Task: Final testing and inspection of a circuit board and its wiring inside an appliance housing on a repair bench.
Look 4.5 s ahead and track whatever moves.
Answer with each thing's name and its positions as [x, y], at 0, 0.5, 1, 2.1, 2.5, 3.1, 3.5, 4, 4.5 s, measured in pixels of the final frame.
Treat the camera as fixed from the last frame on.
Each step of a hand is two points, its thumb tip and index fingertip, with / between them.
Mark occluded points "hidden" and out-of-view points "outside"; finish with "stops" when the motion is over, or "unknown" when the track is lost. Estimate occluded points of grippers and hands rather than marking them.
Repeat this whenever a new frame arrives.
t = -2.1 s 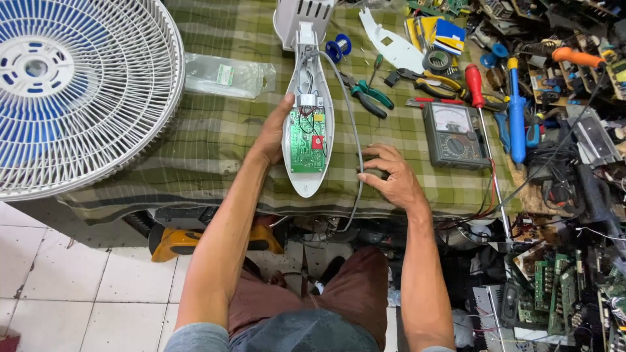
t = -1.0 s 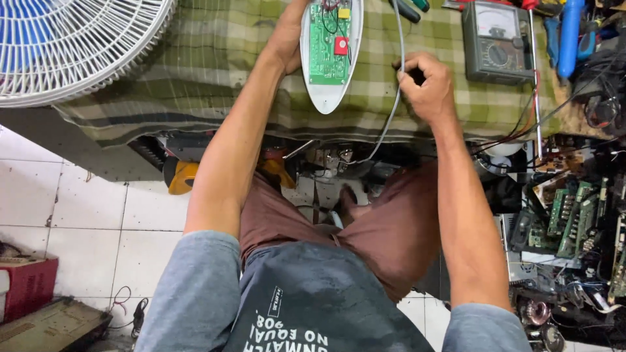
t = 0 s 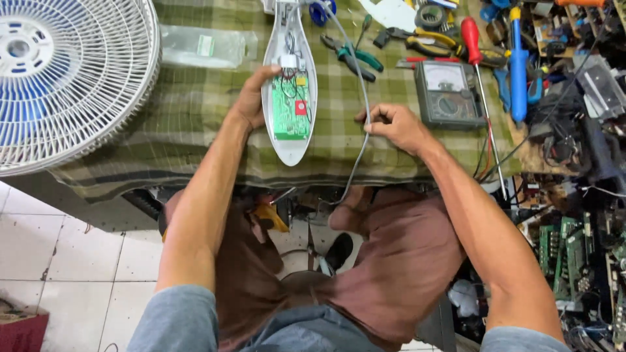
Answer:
white fan body with motor and circuit board: [289, 62] [284, 62] [283, 60] [276, 54] [284, 56] stops
grey power cord: [367, 108] [361, 105] [349, 83] [328, 74] [334, 74] [335, 76] [342, 72] [345, 78] [344, 79]
left hand: [281, 67]/[300, 67] [278, 68]/[293, 67] [273, 61]/[294, 67] [254, 33]/[288, 43] [270, 34]/[299, 42] [249, 29]/[297, 46] [251, 29]/[296, 42] stops
right hand: [367, 127]/[370, 128] [360, 127]/[361, 117] [332, 89]/[332, 85] [307, 79]/[301, 66] [309, 84]/[306, 67] [309, 92]/[308, 75] [314, 93]/[321, 67] [323, 85]/[320, 76] [322, 88]/[318, 77]

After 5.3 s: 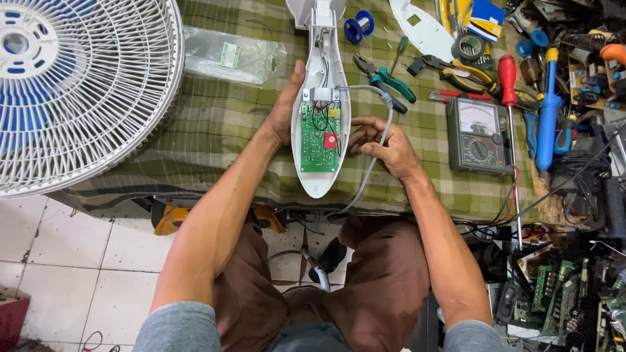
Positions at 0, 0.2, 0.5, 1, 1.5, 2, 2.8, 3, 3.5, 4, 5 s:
grey power cord: [387, 127] [388, 126] [385, 125] [384, 126] [383, 129] [377, 138] [403, 117] [402, 112] [391, 107] [383, 121] [392, 118]
left hand: [300, 66]/[336, 80] [300, 65]/[336, 79] [300, 65]/[335, 80] [302, 64]/[336, 79] [303, 65]/[335, 78] [303, 63]/[337, 76] [306, 65]/[337, 74] [315, 70]/[332, 62] [323, 82]/[329, 57] [315, 80]/[319, 60] [323, 76]/[327, 57]
right hand: [360, 147]/[350, 123] [360, 148]/[349, 125] [360, 140]/[350, 129] [361, 133]/[352, 129] [359, 135]/[351, 128] [340, 166]/[346, 125] [347, 31]/[342, 25] [344, 29]/[339, 21] [347, 27]/[346, 16] [368, 84]/[374, 52] [329, 53]/[327, 46]

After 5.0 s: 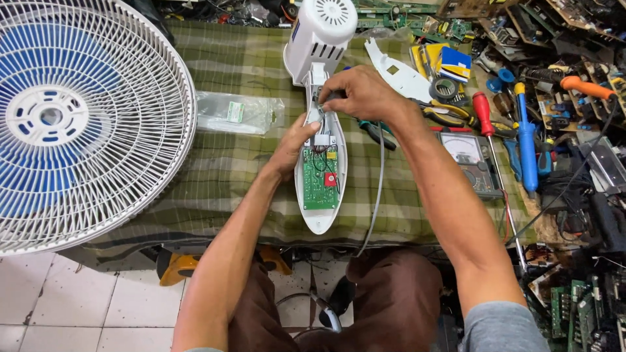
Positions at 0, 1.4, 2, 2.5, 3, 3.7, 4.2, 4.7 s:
grey power cord: [382, 158] [362, 172] [378, 155] [374, 156] [359, 151] [347, 179] [348, 170] [350, 166]
left hand: [319, 127]/[321, 111] [313, 137]/[312, 116] [316, 133]/[315, 109] [321, 117]/[302, 73] [315, 124]/[295, 79] [319, 117]/[320, 88] [323, 114]/[319, 87] [323, 101]/[316, 98]
right hand: [323, 109]/[320, 104] [351, 159]/[355, 139] [324, 89]/[321, 85] [329, 97]/[321, 86] [347, 100]/[353, 96] [325, 129]/[315, 116] [337, 126]/[337, 104] [337, 125]/[327, 104]

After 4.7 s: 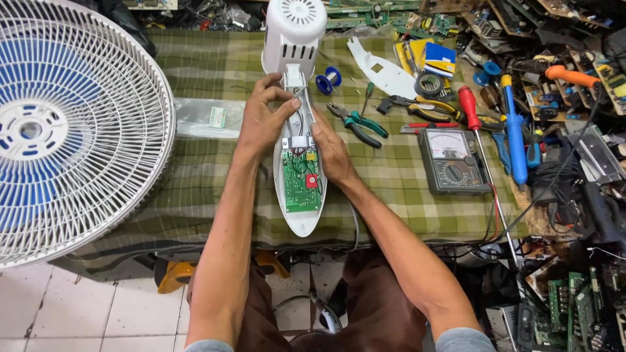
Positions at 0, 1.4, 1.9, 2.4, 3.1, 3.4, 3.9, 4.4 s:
grey power cord: [331, 166] [360, 151] [357, 151] [362, 151] [359, 150] [360, 148] [347, 144] [338, 158]
left hand: [299, 102]/[292, 99] [286, 102]/[284, 91] [297, 103]/[270, 84] [301, 108]/[274, 85] [304, 104]/[281, 79] [296, 104]/[273, 81] [293, 107]/[272, 83] [291, 108]/[273, 83]
right hand: [313, 126]/[304, 105] [307, 132]/[302, 110] [308, 135]/[300, 114] [308, 134]/[301, 114] [310, 135]/[302, 116] [307, 142]/[300, 118] [316, 147]/[314, 130] [337, 140]/[332, 130]

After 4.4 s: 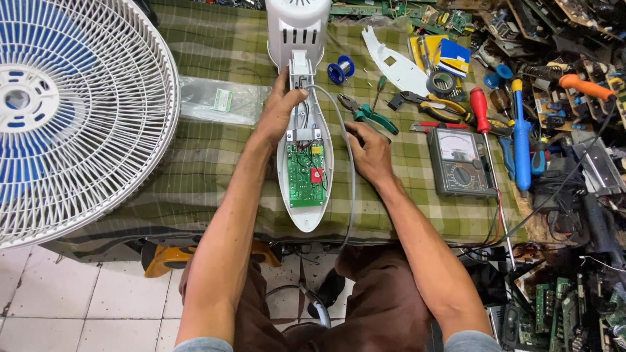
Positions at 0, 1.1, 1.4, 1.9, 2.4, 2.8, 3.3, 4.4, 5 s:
grey power cord: [349, 152] [353, 154] [354, 155] [355, 156] [354, 155] [354, 151] [375, 136] [339, 158] [340, 159]
left hand: [306, 95]/[286, 67] [312, 93]/[289, 65] [312, 93]/[290, 65] [316, 94]/[294, 65] [315, 92]/[289, 64] [315, 91]/[292, 64] [314, 90]/[291, 63] [325, 73]/[312, 70] [312, 71]/[302, 64]
right hand: [347, 133]/[343, 121] [338, 142]/[335, 136] [339, 141]/[336, 137] [340, 143]/[338, 139] [343, 142]/[338, 138] [349, 150]/[339, 147] [361, 74]/[364, 69] [314, 81]/[312, 76] [312, 80]/[306, 78]

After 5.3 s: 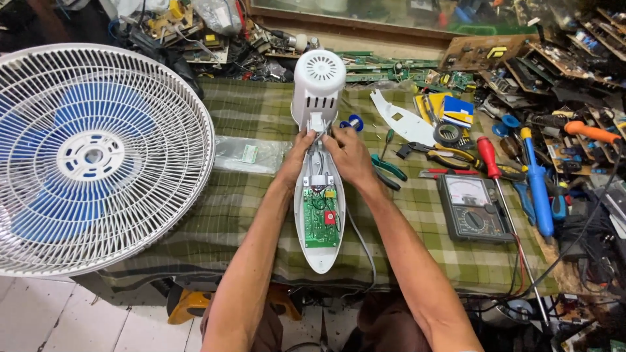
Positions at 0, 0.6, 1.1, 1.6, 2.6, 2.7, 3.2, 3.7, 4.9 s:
right hand: [321, 139]/[328, 129] [319, 143]/[324, 117] [318, 146]/[320, 118] [318, 148]/[322, 117] [346, 185]/[341, 169] [344, 188]/[338, 171] [344, 213]/[342, 210] [350, 199]/[353, 200] [347, 200]/[351, 198]

